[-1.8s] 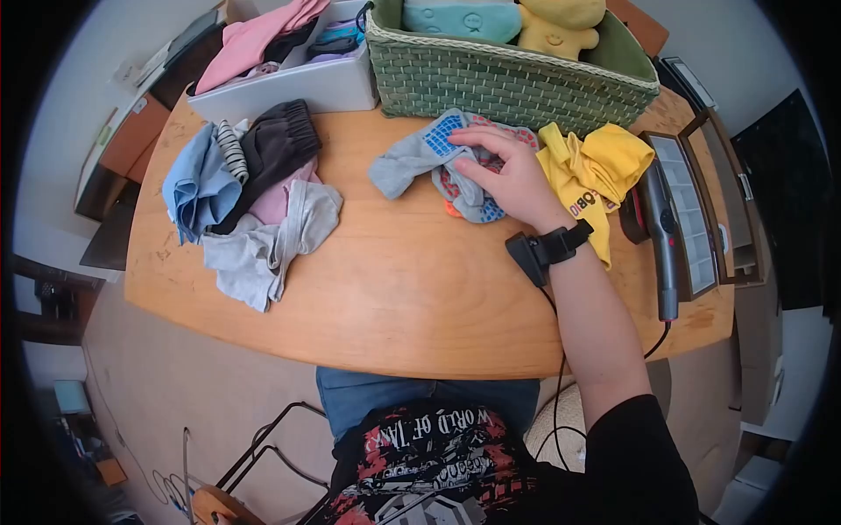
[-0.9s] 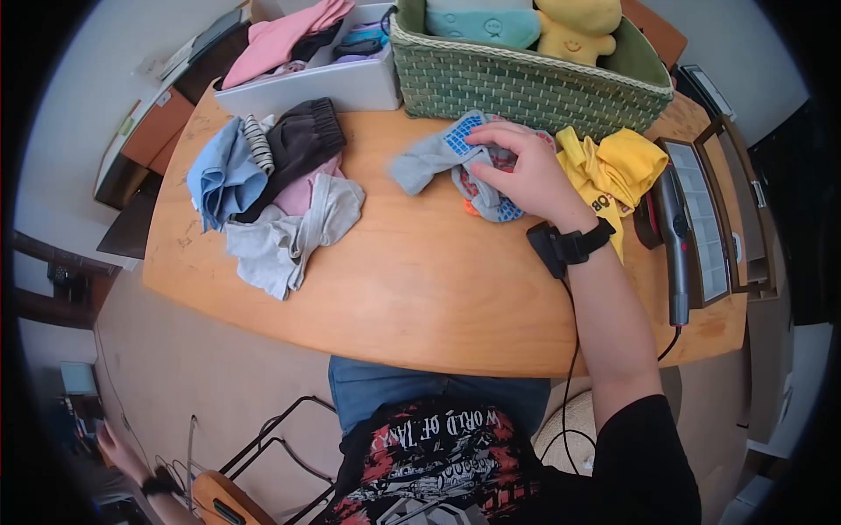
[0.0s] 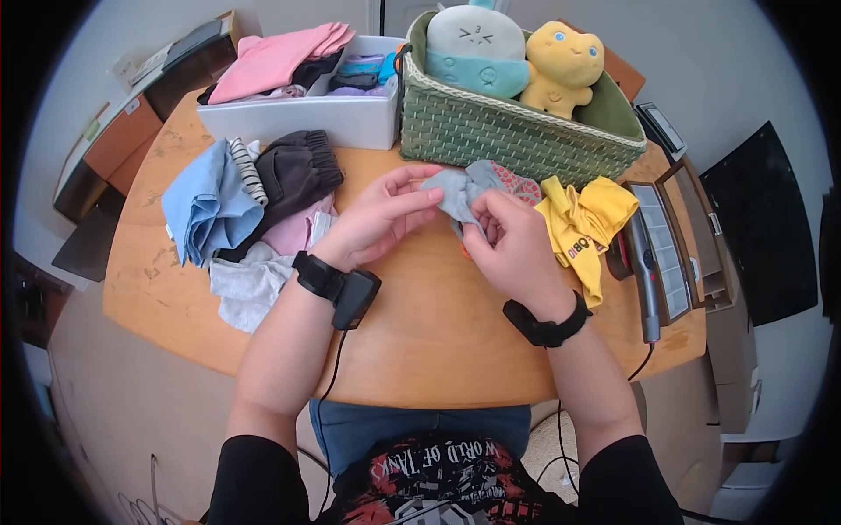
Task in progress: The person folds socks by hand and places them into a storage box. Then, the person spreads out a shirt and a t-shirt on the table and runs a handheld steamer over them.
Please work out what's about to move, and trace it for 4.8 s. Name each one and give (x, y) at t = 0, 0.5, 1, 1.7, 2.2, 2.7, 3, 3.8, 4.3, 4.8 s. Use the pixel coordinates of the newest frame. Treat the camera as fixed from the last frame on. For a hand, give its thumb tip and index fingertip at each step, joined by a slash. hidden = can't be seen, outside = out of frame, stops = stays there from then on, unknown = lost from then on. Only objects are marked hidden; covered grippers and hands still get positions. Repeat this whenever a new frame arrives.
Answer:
gray sock with blue grips: (456, 197) (441, 231) (438, 261) (425, 261) (427, 258) (426, 272) (428, 273) (438, 257) (446, 250) (436, 216)
left hand: (431, 183)/(441, 169) (411, 212)/(438, 161) (431, 203)/(447, 188) (406, 193)/(431, 175) (393, 179)/(418, 174) (424, 222)/(445, 200) (430, 221)/(446, 195) (406, 171)/(414, 166) (399, 193)/(428, 254) (408, 183)/(438, 184)
right hand: (469, 230)/(479, 224) (453, 264)/(451, 238) (449, 280)/(426, 261) (442, 273)/(424, 276) (452, 277)/(435, 283) (451, 287)/(436, 291) (448, 289)/(438, 296) (457, 264)/(439, 270) (471, 241)/(443, 237) (470, 255)/(458, 226)

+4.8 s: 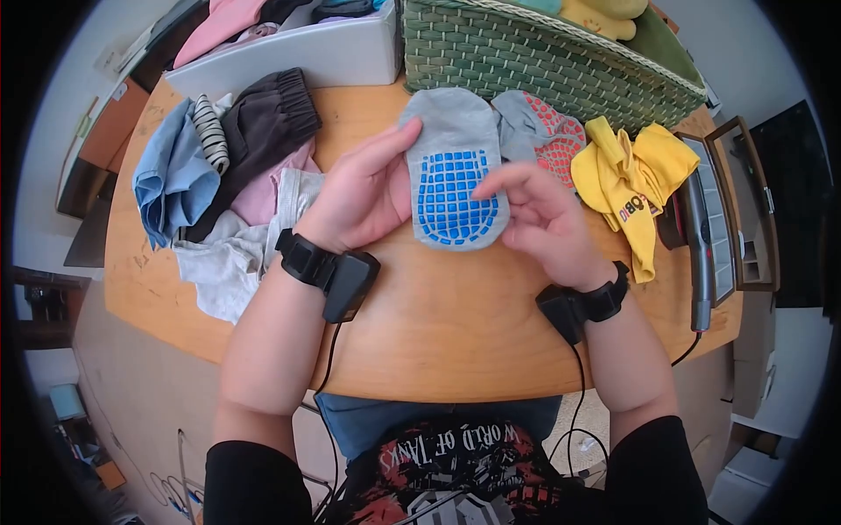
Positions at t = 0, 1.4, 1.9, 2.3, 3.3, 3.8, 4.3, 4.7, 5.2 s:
gray sock with blue grips: (452, 163) (461, 152) (463, 153) (461, 153) (455, 151) (465, 157) (467, 163) (471, 166) (464, 157)
left hand: (409, 118)/(454, 119) (445, 172)/(463, 131) (460, 223)/(471, 134) (458, 208)/(469, 134) (445, 188)/(456, 126) (446, 180)/(465, 145) (460, 193)/(475, 157) (463, 206)/(479, 165) (458, 186)/(472, 153)
right hand: (502, 219)/(484, 178) (488, 202)/(502, 184) (490, 200)/(504, 185) (495, 196)/(507, 176) (483, 214)/(484, 180) (487, 201)/(491, 180) (487, 201)/(494, 180) (491, 200)/(501, 181) (493, 177)/(491, 157)

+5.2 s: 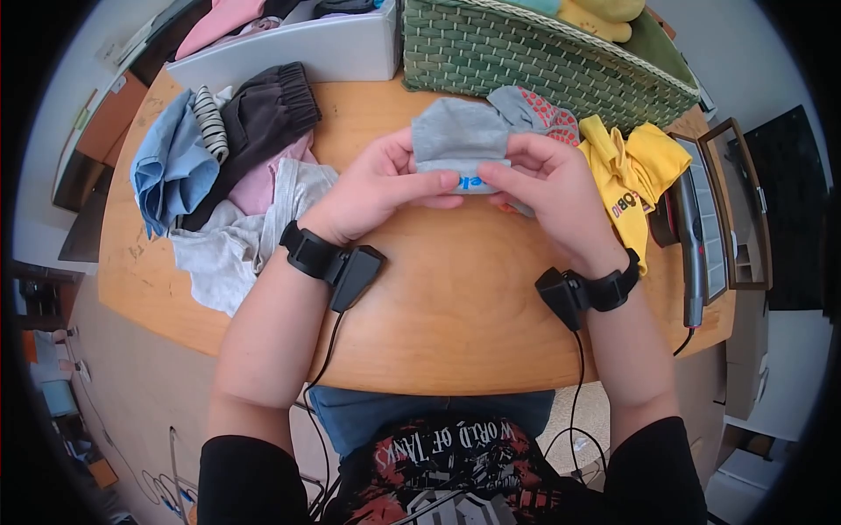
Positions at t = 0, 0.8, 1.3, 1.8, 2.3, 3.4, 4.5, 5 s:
gray sock with blue grips: (460, 150) (464, 158) (466, 153) (475, 161) (478, 165) (485, 146) (477, 146) (477, 155)
left hand: (453, 177)/(467, 146) (451, 180)/(467, 152) (452, 167)/(467, 141) (452, 163)/(477, 151) (468, 189)/(487, 178) (470, 182)/(479, 143) (452, 158)/(456, 143) (449, 154)/(458, 145)
right hand: (487, 169)/(486, 150) (499, 183)/(499, 161) (501, 184)/(512, 164) (500, 190)/(500, 171) (500, 187)/(507, 175) (498, 188)/(509, 160) (509, 172)/(508, 150) (500, 181)/(495, 174)

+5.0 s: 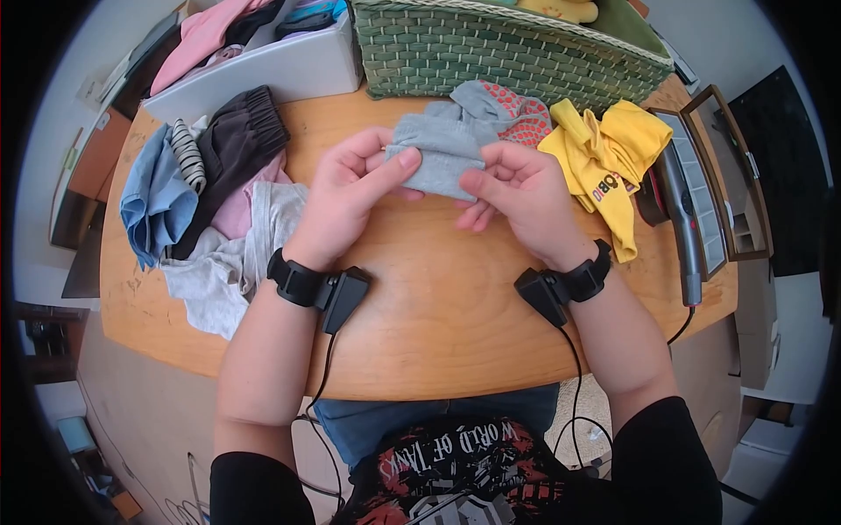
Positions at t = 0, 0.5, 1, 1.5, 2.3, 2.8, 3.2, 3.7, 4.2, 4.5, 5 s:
gray sock with blue grips: (438, 156) (445, 142) (446, 170) (447, 164) (440, 160) (455, 167) (448, 165) (449, 185) (459, 166) (458, 173) (450, 190)
left hand: (409, 158)/(418, 148) (418, 150)/(444, 135) (414, 159)/(445, 135) (424, 154)/(438, 141) (404, 143)/(431, 125) (437, 163)/(447, 145) (422, 150)/(441, 137) (450, 180)/(452, 170) (443, 171)/(453, 159) (445, 173)/(459, 168) (451, 200)/(456, 181)
right hand: (463, 179)/(460, 172) (469, 164)/(475, 160) (500, 136)/(489, 149) (490, 156)/(472, 145) (458, 195)/(461, 118) (472, 187)/(469, 143) (449, 216)/(465, 111) (446, 230)/(454, 126) (452, 200)/(466, 114) (446, 216)/(464, 120) (446, 232)/(448, 136)

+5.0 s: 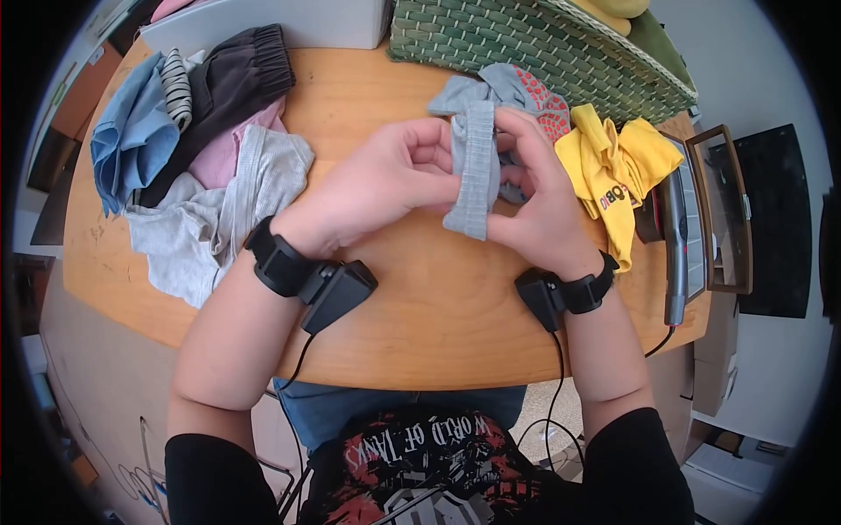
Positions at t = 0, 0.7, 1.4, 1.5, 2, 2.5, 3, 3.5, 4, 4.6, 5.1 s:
gray sock with blue grips: (473, 169) (465, 180) (471, 185) (470, 171) (468, 155) (455, 137) (450, 124) (474, 128) (489, 139) (497, 147) (503, 149)
left hand: (476, 180)/(481, 161) (459, 143)/(467, 165) (470, 157)/(470, 178) (462, 144)/(466, 163) (444, 121)/(460, 132) (430, 109)/(444, 126) (421, 96)/(437, 115) (445, 111)/(463, 121) (458, 138)/(470, 105) (463, 148)/(473, 138) (457, 149)/(459, 138)
right hand: (458, 213)/(481, 112) (455, 229)/(472, 121) (456, 219)/(486, 131) (464, 207)/(497, 140) (490, 190)/(493, 183) (478, 201)/(476, 185) (477, 185)/(478, 169) (468, 184)/(503, 110) (491, 165)/(502, 110) (509, 154)/(498, 123) (499, 158)/(496, 121)

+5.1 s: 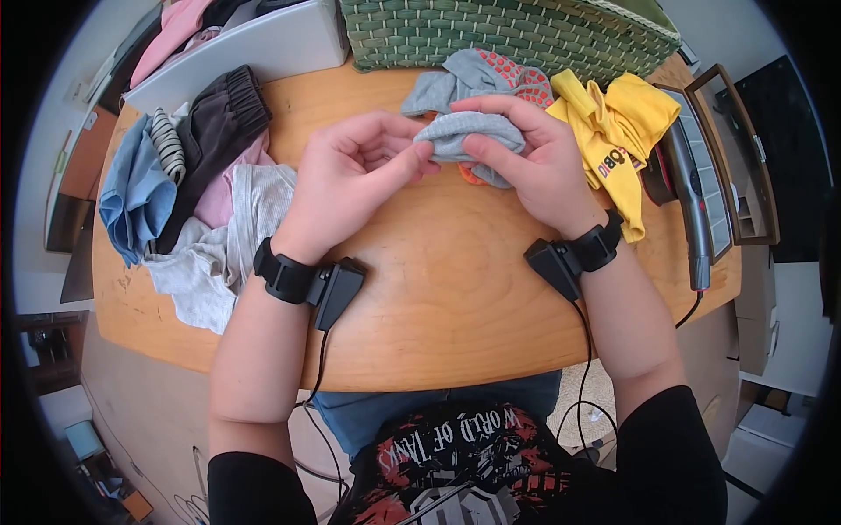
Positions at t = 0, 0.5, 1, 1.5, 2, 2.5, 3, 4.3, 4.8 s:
gray sock with blue grips: (470, 136) (472, 130) (470, 135) (458, 139) (449, 151) (452, 145) (451, 151) (448, 140) (439, 147)
left hand: (422, 148)/(425, 136) (421, 147)/(414, 146) (423, 154)/(410, 158) (432, 157)/(430, 123) (415, 148)/(426, 135) (413, 148)/(429, 132) (426, 166)/(426, 140) (414, 144)/(426, 120) (412, 150)/(430, 122)
right hand: (467, 147)/(459, 111) (482, 125)/(466, 102) (478, 126)/(464, 107) (461, 151)/(460, 114) (480, 147)/(468, 123) (467, 141)/(454, 120) (446, 171)/(447, 126) (467, 139)/(470, 112) (469, 143)/(471, 135)

